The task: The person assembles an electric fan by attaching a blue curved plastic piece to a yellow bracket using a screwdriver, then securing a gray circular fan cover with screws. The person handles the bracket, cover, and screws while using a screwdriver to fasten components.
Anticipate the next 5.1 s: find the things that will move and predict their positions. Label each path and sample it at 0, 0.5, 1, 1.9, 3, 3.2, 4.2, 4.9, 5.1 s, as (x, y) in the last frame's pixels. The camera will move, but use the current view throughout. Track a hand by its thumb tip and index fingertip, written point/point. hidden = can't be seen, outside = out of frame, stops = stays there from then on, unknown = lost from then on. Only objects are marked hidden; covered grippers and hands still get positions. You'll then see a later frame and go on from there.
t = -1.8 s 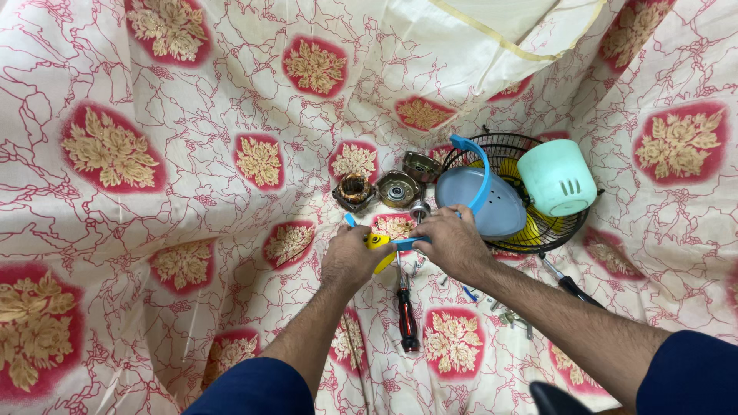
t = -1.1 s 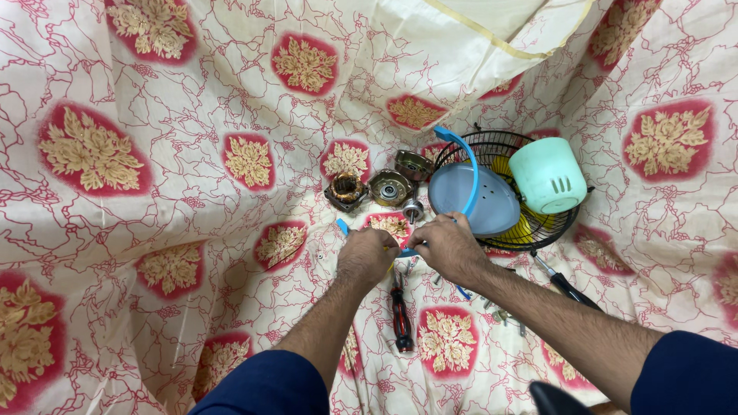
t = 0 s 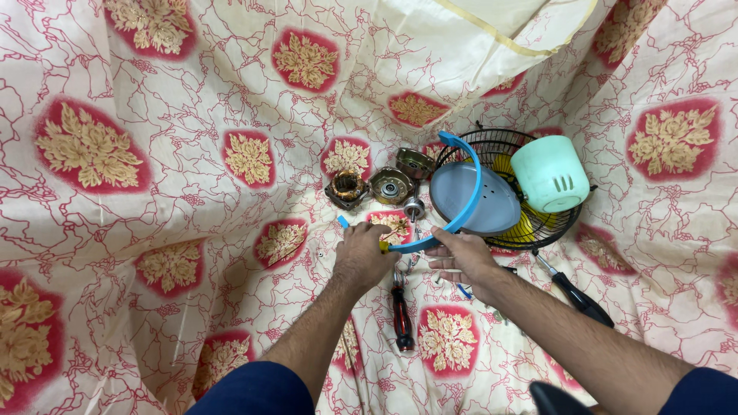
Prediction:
blue curved plastic piece: (466, 214) (462, 212) (455, 209) (339, 187) (329, 193) (322, 185) (325, 213) stops
yellow plastic bracket: (384, 246) (380, 249) (376, 244) (369, 260) (398, 261) (397, 263) (376, 275) (371, 267) (372, 267)
left hand: (398, 259)/(384, 233) (390, 273)/(372, 233) (389, 265)/(372, 231) (373, 240)/(370, 242) (394, 264)/(394, 251) (393, 267)/(392, 249) (379, 280)/(370, 261) (371, 266)/(367, 262) (371, 267)/(371, 266)
right hand: (437, 230)/(434, 245) (437, 221)/(435, 236) (471, 221)/(466, 227) (412, 247)/(402, 239) (406, 291)/(404, 239) (405, 292)/(403, 242) (412, 247)/(413, 231) (419, 232)/(418, 226) (410, 231)/(410, 227)

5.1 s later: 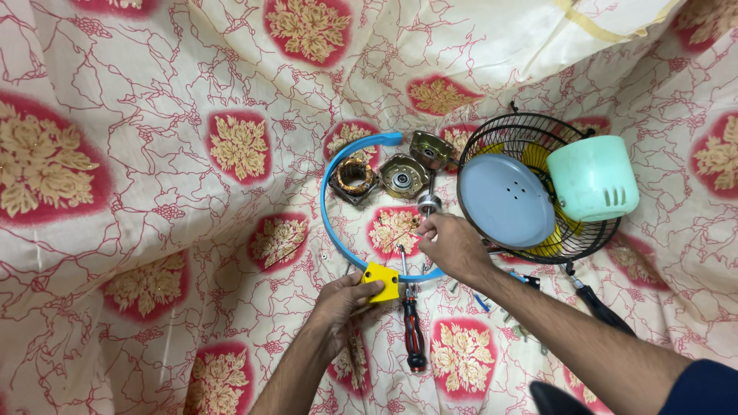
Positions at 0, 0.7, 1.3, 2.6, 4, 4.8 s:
blue curved plastic piece: (324, 213) (352, 174) (423, 196) (445, 201) (454, 205) (456, 201)
yellow plastic bracket: (381, 282) (392, 294) (396, 299) (404, 302) (409, 307) (409, 309)
small metal screw: (420, 237) (407, 291) (372, 301) (368, 298) hidden hidden
left hand: (380, 285)/(379, 279) (407, 301)/(384, 280) (418, 311)/(383, 295) (388, 290)/(392, 284) (389, 293)/(388, 297) (393, 289)/(390, 287)
right hand: (425, 241)/(426, 234) (421, 300)/(420, 293) (420, 303)/(420, 303) (427, 309)/(428, 301) (435, 308)/(429, 293) (431, 311)/(423, 299)

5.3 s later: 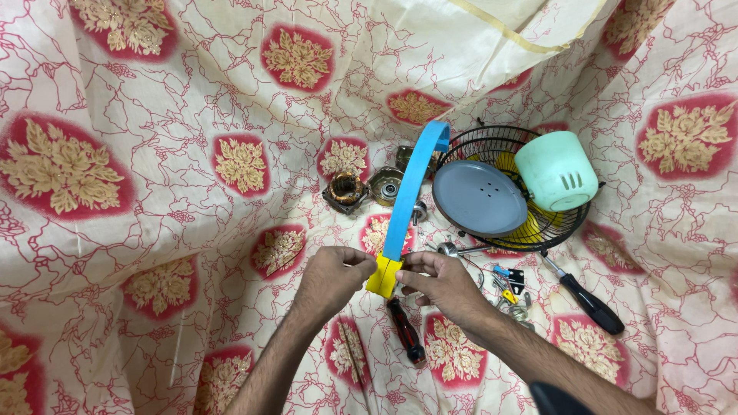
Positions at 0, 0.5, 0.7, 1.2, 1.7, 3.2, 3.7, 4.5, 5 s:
blue curved plastic piece: (412, 182) (399, 179) (370, 179) (338, 189) (333, 188) (342, 185) (341, 186) (319, 190) (311, 179)
yellow plastic bracket: (384, 277) (376, 269) (373, 268) (360, 262) (350, 263) (359, 264) (377, 277) (349, 282) (333, 264)
black-handled screwdriver: (579, 292) (579, 292) (579, 292) (579, 292) (579, 292) (579, 292) (579, 292) (566, 281) (585, 309)
left hand: (373, 265)/(368, 267) (389, 280)/(365, 263) (378, 264)/(364, 257) (353, 255)/(360, 260) (339, 250)/(350, 255) (348, 257)/(356, 259) (371, 274)/(365, 278) (352, 282)/(343, 276) (341, 263)/(322, 258)
right hand: (401, 274)/(397, 268) (413, 270)/(404, 265) (403, 294)/(406, 265) (401, 287)/(393, 280) (400, 289)/(396, 287) (387, 289)/(374, 249) (401, 285)/(391, 272) (560, 294)/(572, 277) (583, 311)/(587, 324)

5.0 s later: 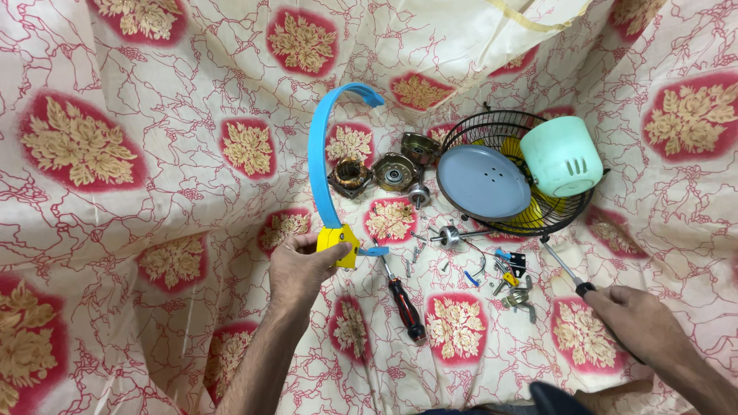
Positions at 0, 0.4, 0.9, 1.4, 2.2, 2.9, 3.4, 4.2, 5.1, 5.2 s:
blue curved plastic piece: (316, 161) (331, 164) (340, 163) (343, 160) (350, 161) (357, 162) (345, 162) stops
black-handled screwdriver: (590, 295) (497, 294) (423, 281) (424, 279) (423, 278) (420, 285) stops
right hand: (588, 296)/(593, 310) (489, 310)/(496, 310) (420, 295)/(420, 274) (423, 297)/(424, 263) (422, 286)/(431, 293) (419, 282)/(427, 301) (416, 280)/(430, 295) (417, 281)/(430, 290) (417, 291)/(427, 290) (416, 293)/(432, 290)

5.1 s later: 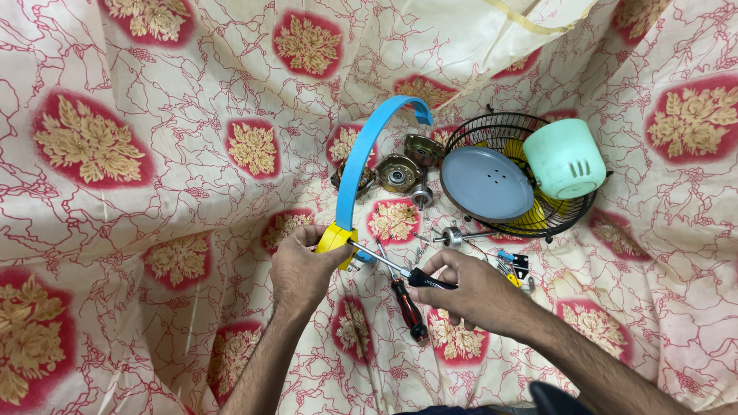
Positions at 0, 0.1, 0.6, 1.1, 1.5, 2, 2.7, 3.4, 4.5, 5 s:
right hand: (419, 290)/(429, 290) (418, 292)/(434, 289) (420, 279)/(432, 299) (421, 278)/(434, 298) (420, 277)/(432, 295) (420, 281)/(436, 303) (422, 280)/(431, 293) (421, 292)/(432, 285) (420, 277)/(434, 291) (421, 282)/(426, 281)

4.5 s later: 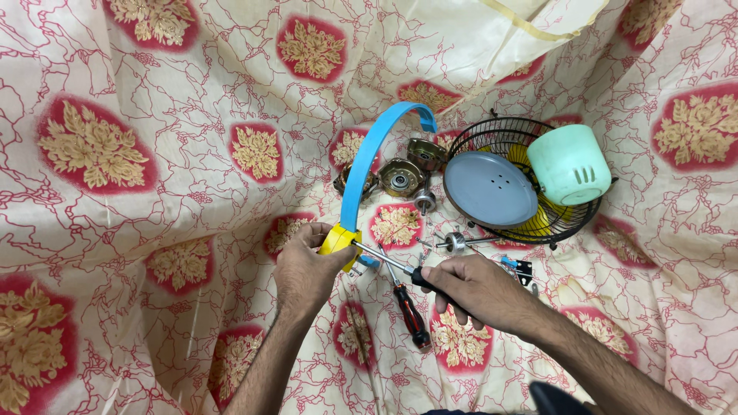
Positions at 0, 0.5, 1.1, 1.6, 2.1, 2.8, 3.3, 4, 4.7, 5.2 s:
blue curved plastic piece: (361, 165) (362, 166) (361, 165) (365, 166) (368, 166) (366, 167) (370, 166) (372, 167) (376, 165) (380, 168)
black-handled screwdriver: (424, 279) (423, 278) (423, 279) (426, 281) (426, 283) (426, 282) (425, 287) (427, 286) (426, 287) (429, 294)
right hand: (423, 281)/(437, 296) (424, 287)/(428, 285) (427, 285)/(435, 292) (428, 278)/(435, 300) (428, 283)/(437, 303) (428, 292)/(441, 297) (427, 289)/(439, 305) (426, 298)/(439, 293) (424, 290)/(436, 308) (421, 287)/(438, 309)

